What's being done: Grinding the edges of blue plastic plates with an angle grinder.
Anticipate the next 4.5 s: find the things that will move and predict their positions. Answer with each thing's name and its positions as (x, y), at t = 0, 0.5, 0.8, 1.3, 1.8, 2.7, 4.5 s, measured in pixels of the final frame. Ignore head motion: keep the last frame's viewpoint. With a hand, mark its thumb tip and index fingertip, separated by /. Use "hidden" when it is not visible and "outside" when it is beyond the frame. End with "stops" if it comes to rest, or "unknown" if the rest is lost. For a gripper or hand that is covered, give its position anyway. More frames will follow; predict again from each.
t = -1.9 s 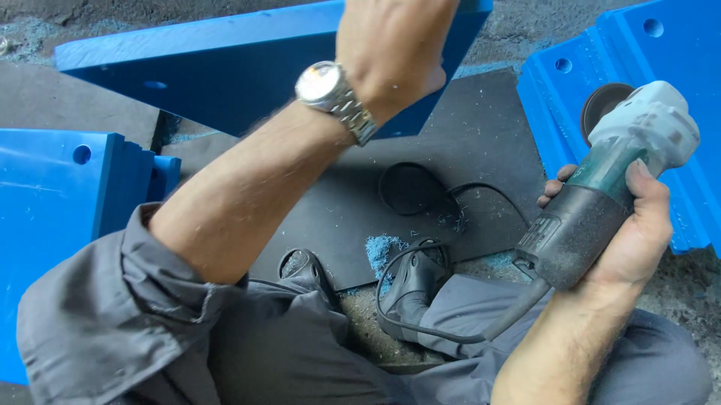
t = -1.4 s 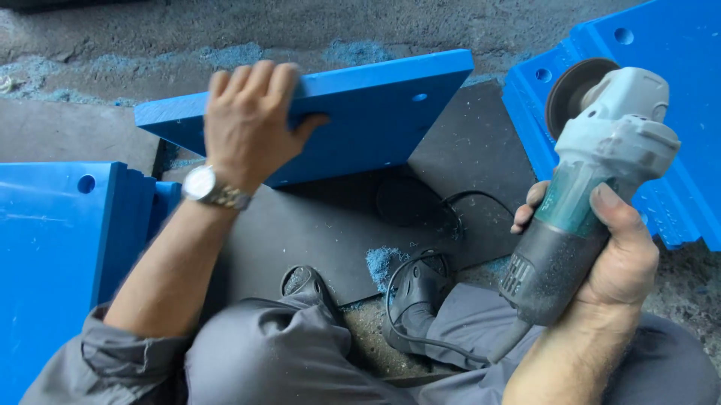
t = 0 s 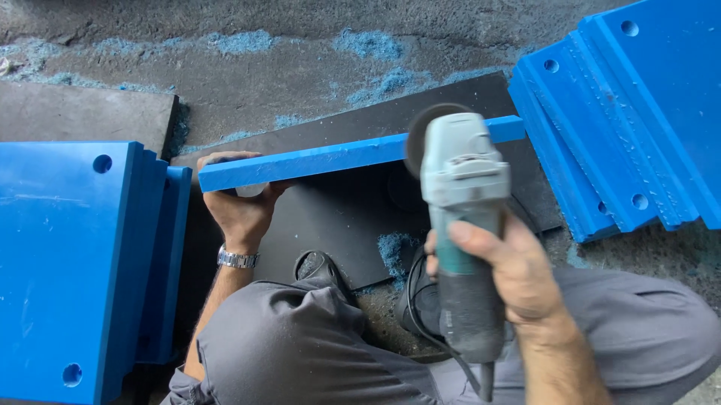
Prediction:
teal and grey angle grinder: (464, 231) (531, 238) (370, 252) (363, 256) (339, 252) (244, 290) hidden
blue plastic plate with corner holes: (363, 155) (374, 162) (372, 155) (369, 157) (361, 154) (362, 158) (365, 111)
left hand: (296, 180)/(246, 158) (300, 185)/(254, 161) (291, 181)/(245, 160) (282, 183)/(237, 162) (280, 186)/(236, 164) (275, 184)/(237, 162) (325, 125)/(293, 83)
right hand: (459, 227)/(443, 210) (553, 226)/(514, 219) (369, 251)/(367, 227) (381, 245)/(378, 220) (360, 239)/(361, 217) (245, 281)/(264, 254) unknown

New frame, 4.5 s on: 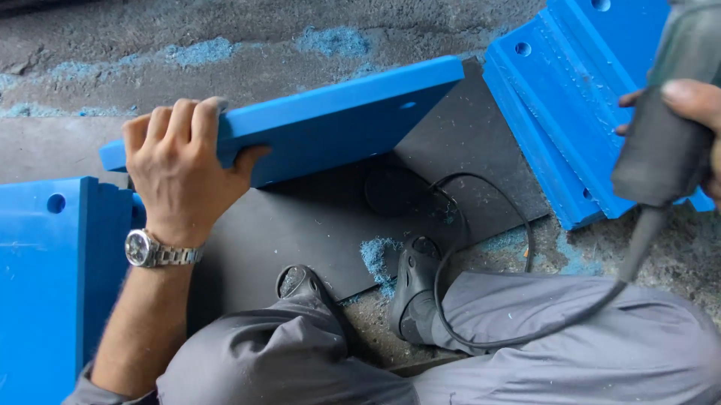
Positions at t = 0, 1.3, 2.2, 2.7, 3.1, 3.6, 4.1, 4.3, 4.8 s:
blue plastic plate with corner holes: (302, 126) (330, 64) (147, 161) (240, 181) (147, 263) (174, 325) (67, 375) outside outside
left hand: (262, 145)/(213, 107) (295, 88)/(260, 31) (145, 172)/(101, 130) (32, 258)/outside (43, 348)/(37, 279) outside outside outside (135, 294)/(90, 263)

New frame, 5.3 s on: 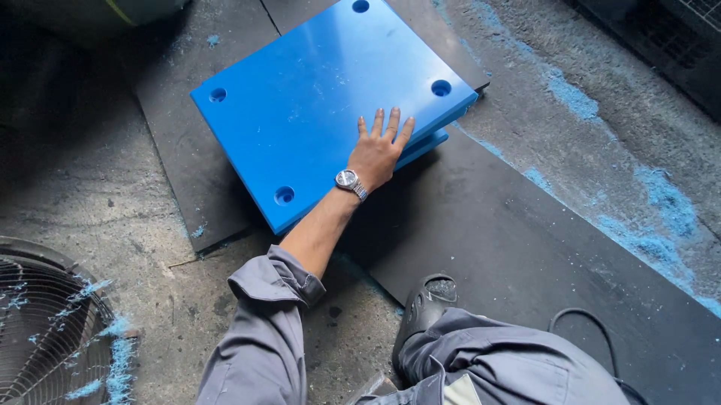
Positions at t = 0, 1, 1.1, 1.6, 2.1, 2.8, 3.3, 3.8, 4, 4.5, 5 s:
blue plastic plate with corner holes: (332, 110) (624, 242) stops
blue plastic plate with corner holes: hidden hidden hidden outside outside outside outside outside outside (688, 337) (676, 326)
left hand: (387, 150)/(410, 118) (580, 231)/(588, 214) (674, 306)/(688, 290) outside outside outside outside (698, 234)/(690, 242) (622, 199)/(619, 212) (703, 239)/(688, 232) outside
right hand: (469, 294)/(467, 297) (567, 303)/(577, 303) (666, 345)/(683, 346) outside outside outside unknown

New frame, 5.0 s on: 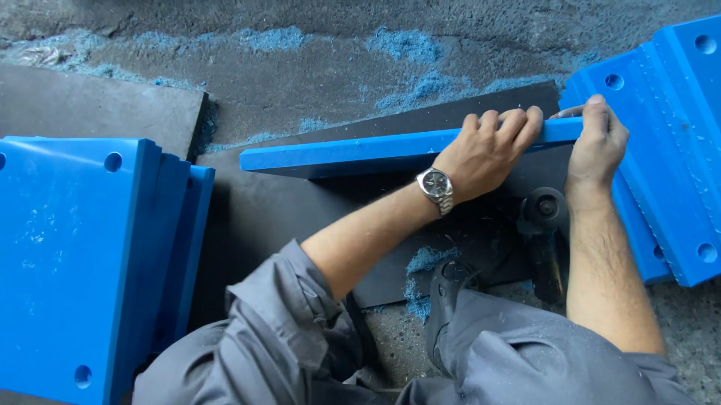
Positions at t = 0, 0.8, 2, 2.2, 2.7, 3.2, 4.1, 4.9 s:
teal and grey angle grinder: (544, 244) (540, 238) (702, 203) (596, 227) (579, 243) (574, 251) (559, 259) (423, 259)
blue plastic plate with corner holes: (406, 152) (432, 141) (433, 156) (406, 159) (396, 165) (397, 169) (399, 176) (415, 167)
left hand: (516, 139)/(529, 106) (392, 155)/(367, 133) (326, 167)/(290, 143) (313, 163)/(267, 133) (312, 187)/(279, 161) (311, 189)/(277, 163) (311, 195)/(276, 170) (312, 188)/(278, 161)
right hand: (600, 96)/(568, 114) (519, 252)/(562, 248) outside/(686, 211) (591, 232)/(571, 214) (575, 240)/(559, 222) (561, 252)/(548, 234) (553, 262)/(544, 243) (407, 278)/(416, 248)

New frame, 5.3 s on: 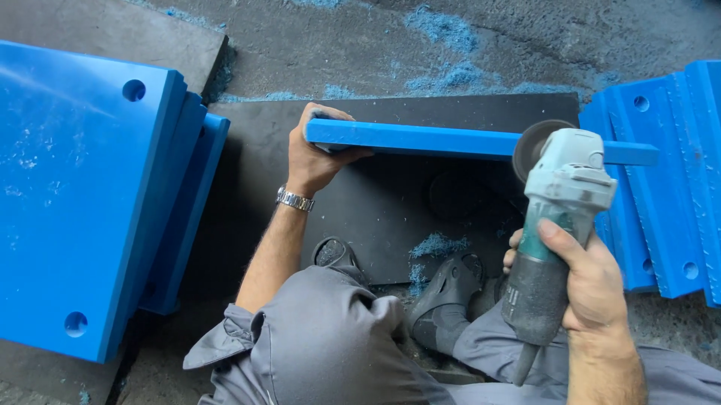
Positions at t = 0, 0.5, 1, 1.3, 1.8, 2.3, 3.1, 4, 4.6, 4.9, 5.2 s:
teal and grey angle grinder: (552, 231) (537, 218) (387, 202) (419, 207) (404, 211) (388, 225) (516, 227) (601, 249) (660, 258) (580, 251) (715, 261)
blue plastic plate with corner holes: (473, 143) (473, 138) (478, 143) (481, 142) (475, 143) (476, 145) (471, 144) (462, 145) (454, 149) (450, 146) (454, 143)
left hand: (368, 152)/(348, 125) (369, 150)/(344, 122) (363, 147)/(335, 120) (365, 148)/(333, 120) (361, 149)/(332, 120) (361, 148)/(335, 122) (370, 154)/(344, 126) (364, 155)/(346, 129) (363, 154)/(343, 126) stops
right hand: (549, 225)/(534, 211) (525, 212)/(512, 204) (363, 214)/(373, 192) (404, 208)/(409, 195) (385, 213)/(393, 198) (391, 224)/(371, 213) (533, 209)/(494, 200) (619, 246)/(584, 230) (684, 247)/(631, 234) (608, 250)/(567, 233) outside/(689, 237)

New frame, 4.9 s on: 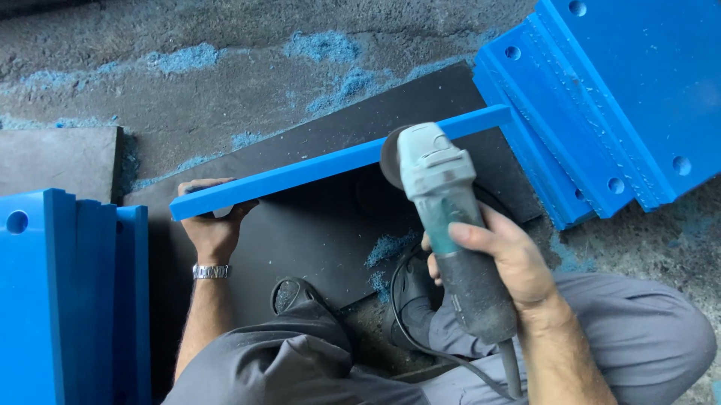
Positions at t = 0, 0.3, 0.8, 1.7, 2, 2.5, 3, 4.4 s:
teal and grey angle grinder: (451, 228) (575, 188) (599, 188) (648, 190) (651, 201) (657, 213) (649, 217) (589, 231)
blue plastic plate with corner holes: (338, 163) (339, 160) (337, 122) (411, 112) (417, 119) (415, 153) (426, 152) (408, 155)
left hand: (257, 200)/(222, 183) (256, 197)/(225, 181) (269, 119)/(224, 96) (440, 96)/(414, 57) (344, 136)/(311, 98) (341, 184)/(303, 164) (343, 184)/(307, 159) (345, 185)/(308, 158)
right hand: (464, 222)/(442, 213) (592, 176)/(552, 173) (624, 181)/(580, 169) (670, 200)/(622, 175) (665, 204)/(617, 178) (652, 214)/(627, 187) (644, 215)/(618, 191) (586, 232)/(562, 208)

